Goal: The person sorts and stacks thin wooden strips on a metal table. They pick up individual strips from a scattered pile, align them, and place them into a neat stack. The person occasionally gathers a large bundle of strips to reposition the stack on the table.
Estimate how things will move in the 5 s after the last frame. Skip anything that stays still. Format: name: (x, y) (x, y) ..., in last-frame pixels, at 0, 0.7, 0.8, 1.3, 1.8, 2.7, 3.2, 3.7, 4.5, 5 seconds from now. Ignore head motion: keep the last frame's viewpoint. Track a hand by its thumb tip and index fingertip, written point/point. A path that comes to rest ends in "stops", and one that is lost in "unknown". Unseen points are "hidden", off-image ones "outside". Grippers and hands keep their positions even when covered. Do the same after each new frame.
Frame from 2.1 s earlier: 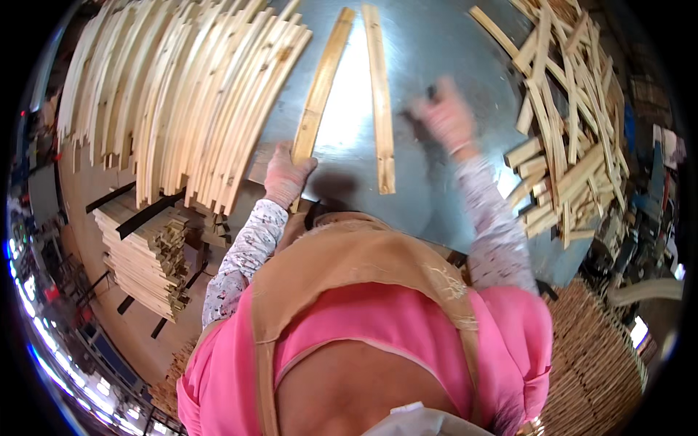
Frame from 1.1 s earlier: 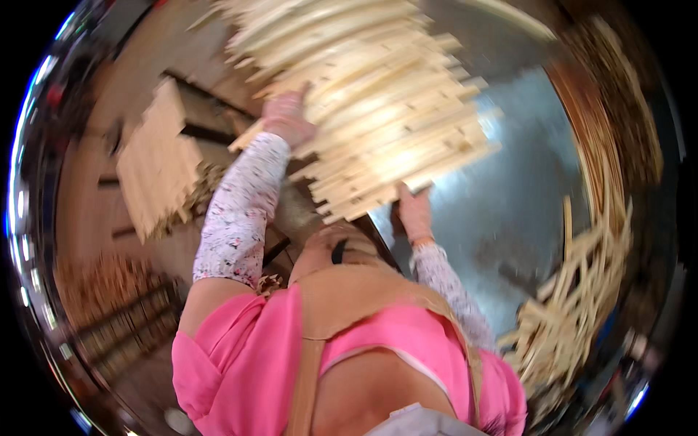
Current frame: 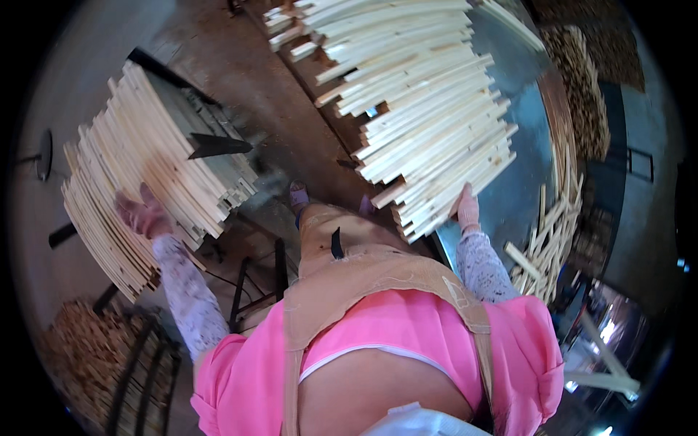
large bundle of wooden strips: (442, 158) (464, 166) (461, 165) (477, 167) (582, 124) (449, 167) (458, 150) (440, 145) (472, 147) (453, 149)
left hand: (138, 188)/(118, 193) (379, 216)/(383, 196) (376, 188)/(378, 169) (452, 124)/(442, 103) (569, 73)/(568, 44) (392, 129)/(398, 109) (395, 118)/(394, 88) (385, 124)/(386, 94) (411, 164)/(418, 138) (359, 81)/(354, 71)
right hand: (467, 182)/(461, 188) (467, 199)/(468, 203) (472, 195)/(472, 195) (493, 168)/(500, 162) (583, 163)/(596, 162) (451, 214)/(452, 206) (485, 169)/(485, 163) (463, 66)/(460, 68) (495, 105)/(491, 104) (454, 182)/(459, 175)

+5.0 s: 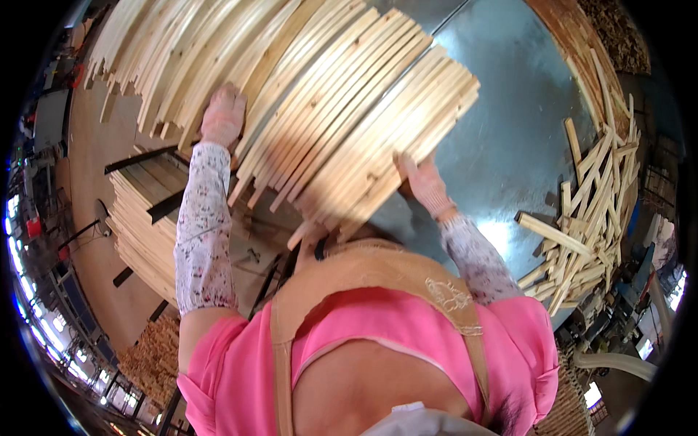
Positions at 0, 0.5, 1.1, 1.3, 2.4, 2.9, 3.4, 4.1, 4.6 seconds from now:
large bundle of wooden strips: (354, 125) (337, 112) (370, 131) (379, 125) (373, 109) stops
small bunch of wooden strips: (260, 71) (252, 31) (192, 42) (112, 159) hidden hidden hidden hidden hidden
thin wooden strip: (553, 234) (553, 234) (553, 234) (553, 234) (553, 234) (561, 225) (546, 232) (417, 138) (457, 182)
thin wooden strip: hidden hidden hidden hidden hidden hidden (511, 216) (389, 125) (413, 138)
flat wooden strip: hidden hidden hidden hidden hidden hidden (592, 220) (572, 224) (517, 207)
left hand: (242, 99)/(238, 90) (236, 74)/(221, 54) (182, 84)/(156, 77) (141, 174)/(125, 180) (184, 194)/(164, 195) (508, 244)/(517, 220) (501, 249)/(506, 221) (356, 198)/(349, 167) (511, 252)/(505, 244)
right hand: (400, 157)/(424, 140) (388, 146)/(418, 128) (410, 146)/(414, 139) (437, 150)/(447, 143) (513, 229)/(509, 230) (526, 238)/(527, 235) (467, 269)/(463, 262) (540, 254)/(554, 250) (498, 263)/(498, 253)

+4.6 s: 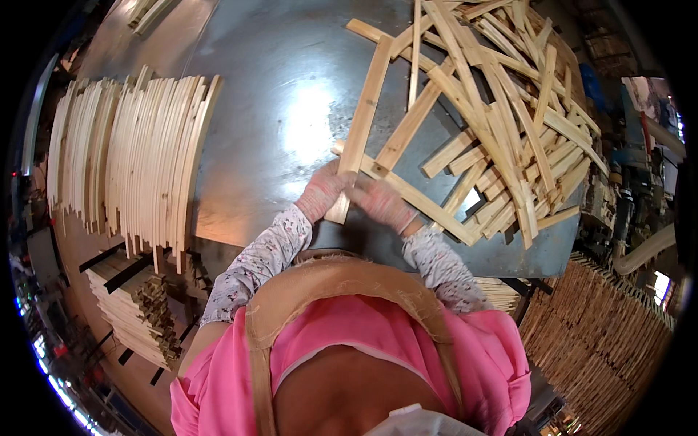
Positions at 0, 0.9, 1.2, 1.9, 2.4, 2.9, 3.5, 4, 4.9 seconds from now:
flat wooden strip: (361, 125) (186, 1) stops
flat wooden strip: hidden (395, 54) (392, 53) (289, 71) (273, 128) (209, 125) hidden hidden hidden
flat wooden strip: (412, 118) (412, 118) (398, 95) (288, 123) (288, 142) (213, 152) hidden hidden hidden
long wooden strip: hidden outside (445, 11) (413, 92) (297, 108) (237, 107) (223, 101) stops
flat wooden strip: (409, 193) (409, 193) (409, 193) (409, 193) (409, 193) (409, 193) (404, 221) (439, 217) (210, 161)
flat wooden strip: hidden hidden hidden hidden hidden hidden (262, 120) (286, 132) (231, 65)
left hand: (350, 174)/(353, 172) (300, 35)/(299, 22) (382, 100)/(379, 88) (274, 155)/(267, 127) (275, 174)/(266, 160) (210, 206)/(205, 191) (254, 183)/(256, 176) (277, 175)/(283, 176) (196, 114)/(197, 112)
right hand: (355, 197)/(349, 186) (446, 45)/(459, 38) (450, 49)/(462, 44) (401, 162)/(412, 147) (277, 205)/(282, 184) (219, 198)/(226, 174) (418, 250)/(428, 233) (436, 243)/(442, 224) (230, 187)/(243, 159)

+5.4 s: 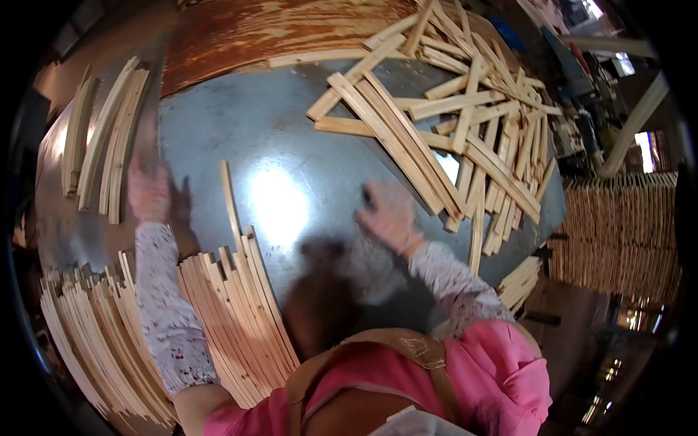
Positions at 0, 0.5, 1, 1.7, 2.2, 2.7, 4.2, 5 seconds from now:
thin wooden strip: (387, 142) (359, 191) (273, 257) (271, 289) (271, 289) hidden hidden hidden
knotted wooden strip: (414, 142) (383, 209) (382, 244) (340, 255) (286, 304) hidden hidden hidden
flat wooden strip: hidden hidden hidden (223, 319) (194, 329) hidden (200, 355) hidden
thin wooden strip: hidden hidden hidden (355, 77) (355, 77) (362, 72) (289, 299) (282, 318)
thin wooden strip: (376, 131) (376, 131) (376, 131) (376, 131) (376, 131) (372, 163) (336, 274) (282, 314)
left hand: (169, 164)/(146, 153) (367, 241)/(349, 230) (297, 332)/(274, 324) (258, 374)/(250, 365) (221, 365)/(197, 365) (321, 122)/(308, 108) (329, 348)/(306, 333) (275, 327)/(252, 315)
right hand: (366, 215)/(376, 187) (378, 238)/(390, 215) (383, 252)/(371, 247) (346, 260)/(336, 262) (316, 325)/(306, 297) (413, 167)/(409, 148) (336, 302)/(337, 295) (450, 207)/(474, 192)

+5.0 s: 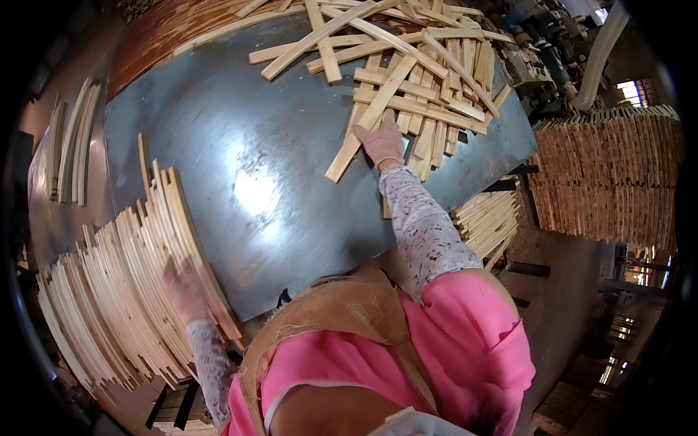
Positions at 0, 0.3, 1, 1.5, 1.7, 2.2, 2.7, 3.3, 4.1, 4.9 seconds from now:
small bunch of wooden strips: (371, 118) (333, 143) (307, 159) (269, 168) (270, 169) (246, 190) (264, 180) (309, 135) (261, 164) (283, 164)
thin wooden strip: hidden (327, 42) (327, 42) (315, 52) (274, 153) (253, 177) hidden hidden hidden hidden
flat wooden strip: (322, 33) (322, 33) (322, 33) (322, 33) (322, 33) (304, 99) (299, 149) hidden hidden hidden
thin wooden strip: hidden hidden hidden (459, 73) (459, 73) (459, 73) (460, 75) (352, 113) hidden hidden
thin wooden strip: hidden (495, 103) (495, 103) (495, 103) (495, 103) (495, 103) (495, 103) (495, 103) (526, 115) (296, 161)
left hand: (190, 266)/(173, 255) (351, 181)/(327, 161) (302, 170)/(322, 168) (265, 182)/(287, 180) (270, 184)/(295, 178) (234, 214)/(268, 209) (252, 200)/(280, 193) (293, 157)/(321, 156) (262, 216)/(238, 209) (301, 228)/(271, 212)
right hand: (357, 130)/(390, 114) (347, 158)/(348, 143) (307, 146)/(307, 146) (319, 101)/(323, 83) (327, 201)/(313, 187) (287, 117)/(300, 115) (425, 74)/(412, 80) (345, 195)/(341, 197) (501, 137)/(504, 136) (297, 201)/(309, 174)

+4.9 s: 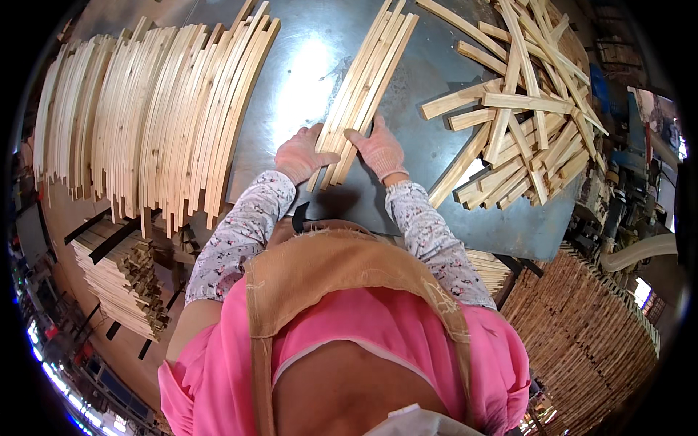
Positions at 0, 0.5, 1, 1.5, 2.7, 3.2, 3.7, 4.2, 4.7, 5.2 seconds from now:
small bunch of wooden strips: (362, 93) (337, 88) (302, 71) outside outside stops
pair of wooden strips: hidden (387, 104) (364, 79) (371, 71) (360, 65) (257, 79) (259, 89) stops
thin wooden strip: hidden hidden hidden hidden (256, 2) (150, 117) hidden hidden hidden hidden
flat wooden strip: hidden hidden hidden hidden hidden (469, 77) (465, 90) (483, 116) (477, 123) (405, 113)
flat wooden strip: hidden hidden hidden hidden hidden (511, 29) (511, 29) (511, 29) (474, 22) (477, 39)
long wooden strip: hidden hidden hidden hidden hidden (519, 100) (519, 100) (519, 100) (519, 100) (491, 159)
left hand: (338, 158)/(317, 125) (311, 139)/(297, 123) (287, 159)/(259, 135) (201, 1)/outside (218, 67)/(220, 62) (251, 179)/(234, 157) (345, 161)/(330, 133) (371, 139)/(364, 117) (423, 85)/(424, 85) (353, 48)/(341, 46)
right hand: (352, 133)/(377, 117) (375, 131)/(377, 121) (291, 135)/(302, 121) (349, 114)/(381, 87) (353, 99)/(379, 86) (245, 141)/(256, 116) (454, 84)/(462, 69) (468, 150)/(473, 135) (441, 80)/(451, 68) (478, 137)/(496, 127)

